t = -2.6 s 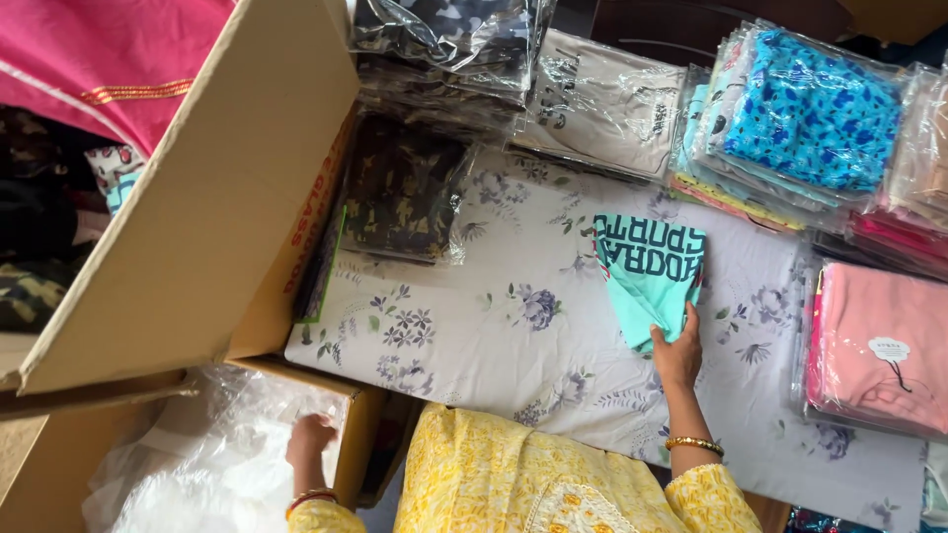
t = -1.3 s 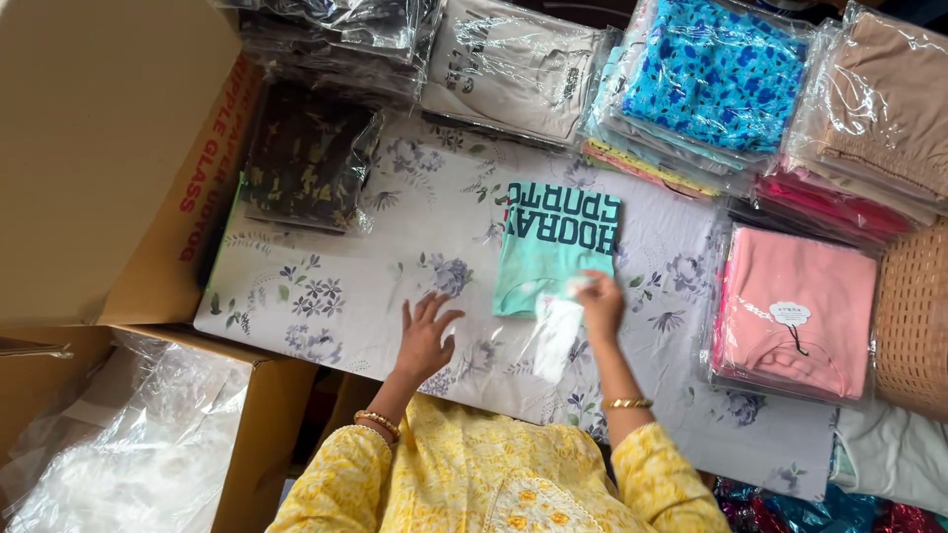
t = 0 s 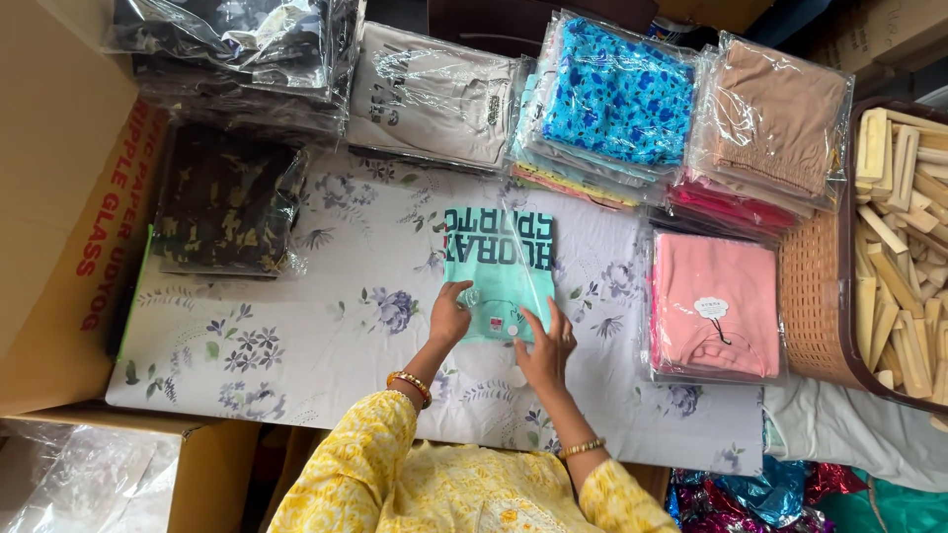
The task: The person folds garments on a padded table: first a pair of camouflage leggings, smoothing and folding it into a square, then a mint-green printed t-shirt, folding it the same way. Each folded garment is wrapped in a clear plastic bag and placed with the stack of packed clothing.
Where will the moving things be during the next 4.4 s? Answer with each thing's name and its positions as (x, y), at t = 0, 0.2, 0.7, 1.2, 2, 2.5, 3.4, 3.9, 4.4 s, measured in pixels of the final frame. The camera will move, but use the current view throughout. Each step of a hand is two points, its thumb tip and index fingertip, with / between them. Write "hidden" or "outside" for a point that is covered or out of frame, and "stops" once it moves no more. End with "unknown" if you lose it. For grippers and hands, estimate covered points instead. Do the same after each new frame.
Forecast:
clear plastic bag: (501, 289) (507, 294) (476, 314) (465, 314) (296, 383) (403, 345) (451, 290) (446, 282) (428, 287)
clear plastic bag with round white stickers: (501, 303) (504, 313) (461, 336) (443, 345) (235, 440) (366, 362) (411, 324) (394, 334) (389, 325)
left hand: (460, 308)/(470, 283) (450, 312)/(462, 284) (277, 357)/(273, 347) outside (374, 415)/(364, 399) (312, 401)/(307, 388) unknown
right hand: (519, 337)/(529, 307) (532, 305)/(546, 279) (500, 310)/(492, 295) (472, 322)/(466, 307) (375, 385)/(358, 352) (471, 311)/(468, 307) (523, 288)/(522, 286) (509, 286)/(508, 284) (500, 278)/(498, 276)

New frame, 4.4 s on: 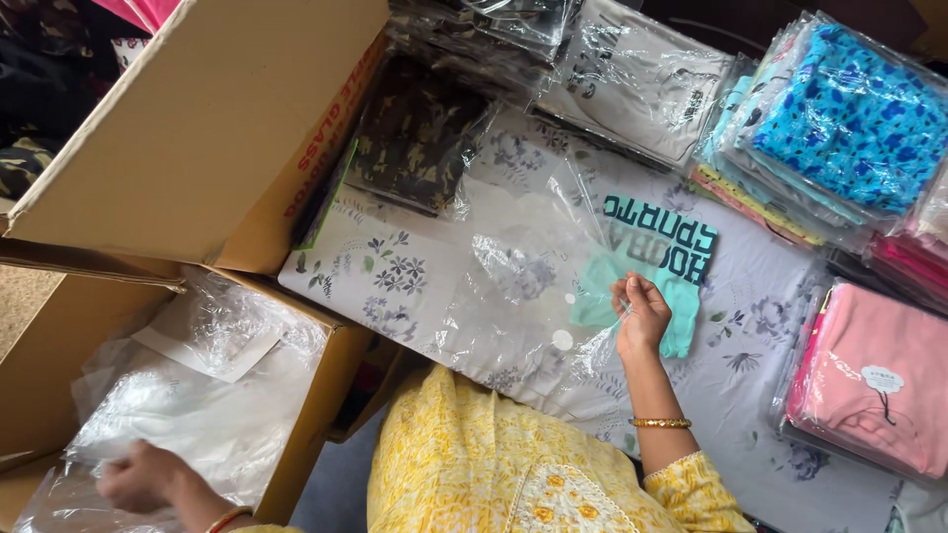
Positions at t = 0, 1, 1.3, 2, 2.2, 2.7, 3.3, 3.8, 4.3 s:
clear plastic bag: (555, 266) (634, 289) (662, 304) (668, 290) (661, 288) (655, 287) (638, 292) (575, 296) (620, 278)
clear plastic bag with round white stickers: (518, 289) (546, 269) (566, 261) (586, 278) (579, 282) (436, 299) (260, 319) (341, 328) (341, 328)
left hand: (141, 452)/(142, 461) (489, 246)/(476, 224) (513, 250)/(473, 222) (526, 276)/(527, 268) (511, 275)/(515, 271) unknown
right hand: (633, 279)/(629, 277) (698, 342)/(723, 334) (714, 370)/(746, 374) (708, 365)/(733, 370) (705, 361)/(732, 364) (679, 356)/(699, 354) (647, 357)/(655, 357) (577, 384)/(576, 370) (691, 333)/(706, 323)

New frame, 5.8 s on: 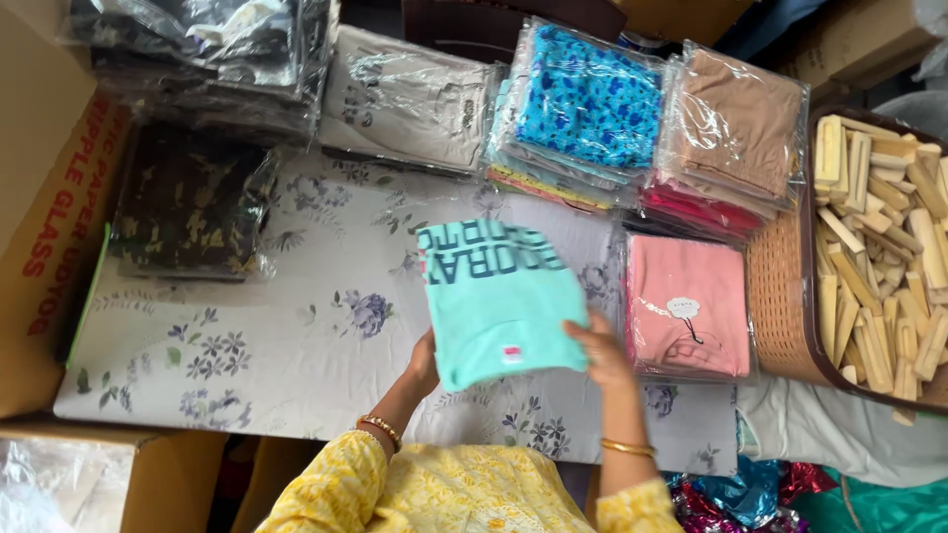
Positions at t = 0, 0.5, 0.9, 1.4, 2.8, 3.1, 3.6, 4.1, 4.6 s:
mint-green printed t-shirt: (501, 302) (472, 313) (479, 299) (547, 301) (493, 372) (501, 373) (509, 368) (477, 304) (477, 311)
clear plastic bag: (474, 289) (474, 289) (474, 289) (448, 300) (455, 275) (445, 278) (493, 283) (508, 297) (502, 294)
left hand: (445, 323)/(462, 316) (445, 355)/(429, 338) (487, 354)/(481, 311) (463, 373)/(465, 345) (451, 328)/(474, 307) (450, 345)/(475, 325) (454, 351)/(489, 305) (476, 381)/(511, 348) (471, 383)/(508, 344)
right hand: (568, 327)/(567, 310) (513, 333)/(517, 324) (485, 342)/(495, 312) (562, 334)/(563, 304) (547, 421)/(517, 415) (547, 412)/(521, 400) (549, 401)/(525, 386) (507, 365)/(504, 348) (532, 353)/(529, 326)

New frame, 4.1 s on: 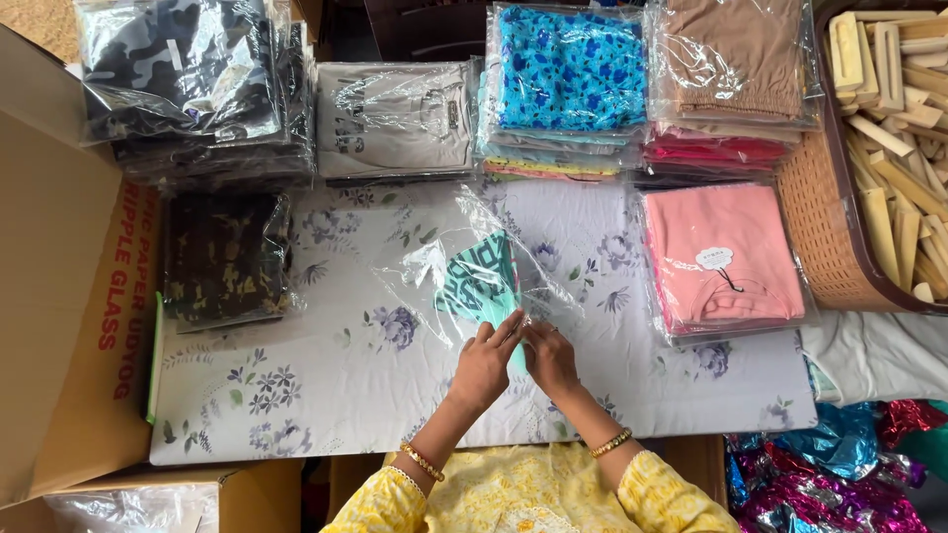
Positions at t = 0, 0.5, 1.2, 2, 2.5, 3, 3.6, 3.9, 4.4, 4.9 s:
mint-green printed t-shirt: (486, 289) (489, 296) (487, 287) (467, 258) (475, 262) (469, 265) (466, 267) (466, 267) (456, 261) (461, 280)
clear plastic bag: (474, 271) (474, 274) (469, 268) (476, 253) (481, 264) (477, 270) (466, 268) (465, 268) (450, 259) (455, 280)
left hand: (496, 363)/(524, 324) (492, 365)/(520, 321) (499, 385)/(513, 340) (488, 385)/(496, 339) (483, 378)/(490, 339) (461, 392)/(486, 366) (446, 355)/(439, 352) (438, 358)/(415, 329) (417, 340)/(421, 324) (423, 369)/(426, 358)
right hand: (528, 342)/(521, 326) (551, 326)/(543, 300) (482, 344)/(473, 306) (461, 309)/(452, 270) (482, 325)/(475, 294) (575, 330)/(572, 315) (550, 303)/(552, 300) (549, 312)/(551, 293) (541, 299)/(538, 287) (547, 323)/(550, 311)

